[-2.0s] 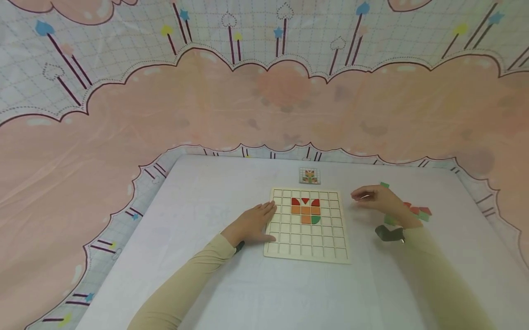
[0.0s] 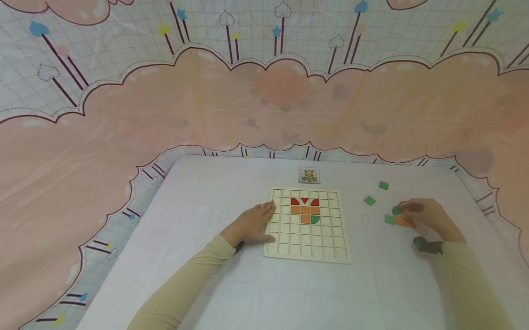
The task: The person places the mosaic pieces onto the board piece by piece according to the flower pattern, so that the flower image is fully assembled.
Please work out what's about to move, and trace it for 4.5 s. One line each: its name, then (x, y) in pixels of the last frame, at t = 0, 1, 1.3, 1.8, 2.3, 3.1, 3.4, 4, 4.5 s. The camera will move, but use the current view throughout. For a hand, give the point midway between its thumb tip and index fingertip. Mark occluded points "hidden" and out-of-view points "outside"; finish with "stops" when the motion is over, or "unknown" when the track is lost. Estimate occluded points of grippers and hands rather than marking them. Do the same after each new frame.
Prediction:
green quarter-circle mosaic piece: (396, 211) (386, 208) (385, 207) (383, 207) (382, 208) (362, 204) (340, 209) (302, 217) (296, 218)
right hand: (393, 213) (379, 207) (377, 208) (378, 209) (377, 210) (358, 206) (336, 211) (299, 218) (291, 219)

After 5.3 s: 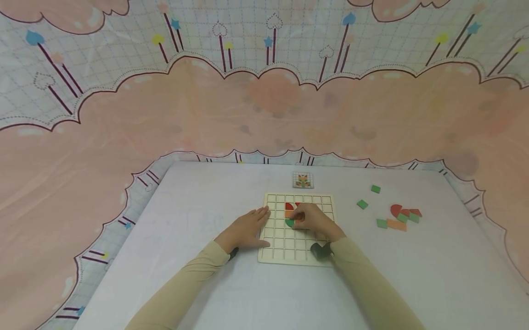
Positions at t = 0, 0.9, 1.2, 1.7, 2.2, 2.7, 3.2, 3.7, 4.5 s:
green square mosaic piece: (362, 204) (362, 204) (362, 204) (362, 204) (362, 204) (362, 204) (360, 205) (360, 205) (345, 207)
right hand: (285, 223) (290, 220) (302, 218) (336, 206) (358, 203) (356, 205) (354, 206) (355, 206) (341, 208)

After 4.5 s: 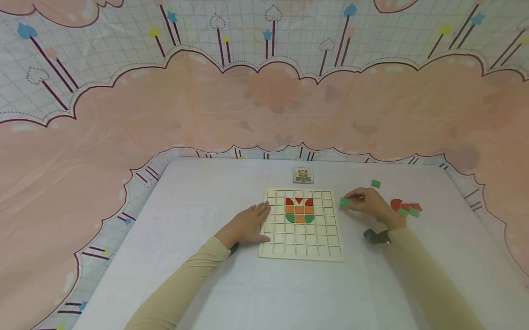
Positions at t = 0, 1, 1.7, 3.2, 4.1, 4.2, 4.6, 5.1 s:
green square mosaic piece: (345, 202) (306, 224) (302, 229) stops
right hand: (341, 203) (302, 225) (298, 229) (336, 211) (393, 199) (393, 199) (390, 202) (384, 198)

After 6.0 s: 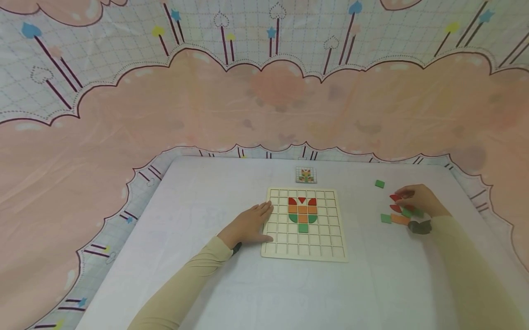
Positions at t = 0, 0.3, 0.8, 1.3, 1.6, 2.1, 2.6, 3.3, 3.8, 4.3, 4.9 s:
red quarter-circle mosaic piece: (395, 197) (395, 197) (396, 197) (391, 195) (384, 193) (358, 196) (329, 214) (314, 228) stops
right hand: (389, 200) (389, 200) (390, 201) (386, 197) (378, 194) (353, 198) (324, 215) (309, 230) (309, 229) (310, 230) (320, 222)

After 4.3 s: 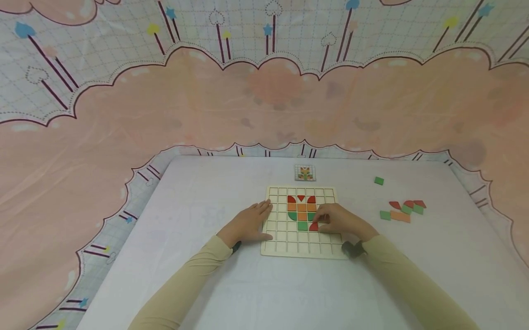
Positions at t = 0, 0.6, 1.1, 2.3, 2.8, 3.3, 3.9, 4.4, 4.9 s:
red quarter-circle mosaic piece: (394, 204) (394, 204) (394, 204) (394, 204) (394, 204) (381, 200) (376, 200) (379, 204) (370, 205)
right hand: (309, 228) (319, 220) (362, 204) (397, 208) (390, 205) (377, 203) (365, 200) (374, 204) (367, 209)

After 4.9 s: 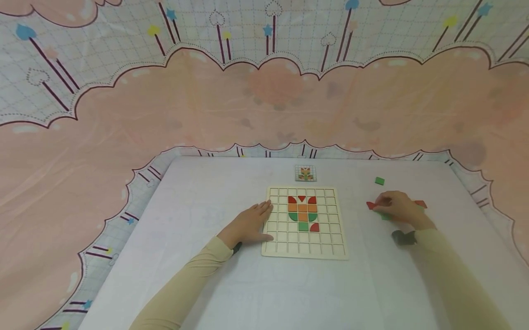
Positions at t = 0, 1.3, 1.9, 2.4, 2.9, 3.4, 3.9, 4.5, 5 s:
red quarter-circle mosaic piece: (371, 205) (366, 207) (363, 207) (342, 205) (313, 213) (298, 220) (294, 225) stops
right hand: (368, 209) (360, 208) (356, 208) (334, 207) (306, 214) (292, 222) (287, 225) stops

